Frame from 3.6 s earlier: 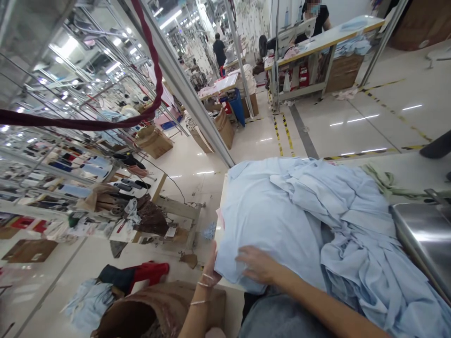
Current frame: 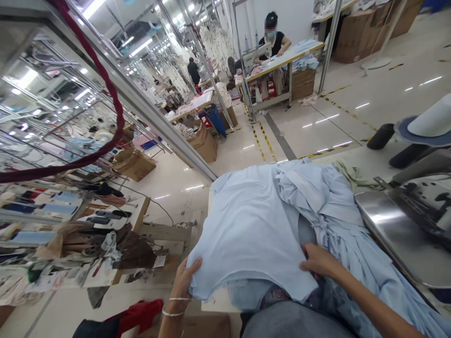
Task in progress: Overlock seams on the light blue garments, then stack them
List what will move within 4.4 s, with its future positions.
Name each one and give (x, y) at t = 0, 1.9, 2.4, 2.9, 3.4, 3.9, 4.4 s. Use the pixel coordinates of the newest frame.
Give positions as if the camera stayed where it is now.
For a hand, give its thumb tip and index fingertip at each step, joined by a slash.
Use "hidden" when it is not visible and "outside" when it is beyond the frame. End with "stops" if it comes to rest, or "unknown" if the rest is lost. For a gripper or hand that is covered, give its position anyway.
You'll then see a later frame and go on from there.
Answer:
stack of light blue fabric panels: (248, 235) (202, 207) outside outside (254, 291) (242, 263) (260, 266)
left hand: (204, 256)/(201, 253) outside unknown
right hand: (296, 254)/(301, 254) (379, 87)/(334, 54) unknown

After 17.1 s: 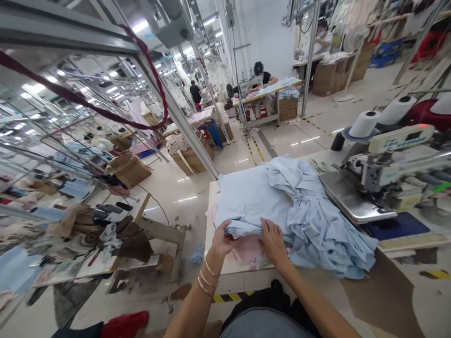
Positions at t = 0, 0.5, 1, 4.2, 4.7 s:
stack of light blue fabric panels: (250, 202) (247, 201) (251, 195) (244, 220) (245, 219)
left hand: (232, 223)/(232, 223) (222, 235)/(230, 238) (227, 227)/(231, 229) unknown
right hand: (261, 237)/(260, 222) (255, 217)/(254, 212) (269, 210)/(260, 204) (268, 239)/(273, 243) (273, 246)/(281, 245)

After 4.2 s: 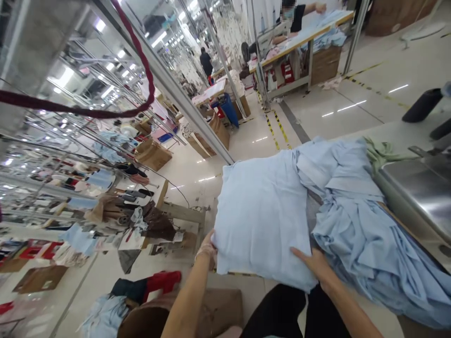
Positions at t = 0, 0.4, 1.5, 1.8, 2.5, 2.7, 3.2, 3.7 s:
stack of light blue fabric panels: (262, 218) (264, 217) (225, 187) (157, 243) (251, 241) (249, 241) (235, 238) (227, 242)
right hand: (293, 246)/(298, 248) (299, 256)/(309, 252) unknown

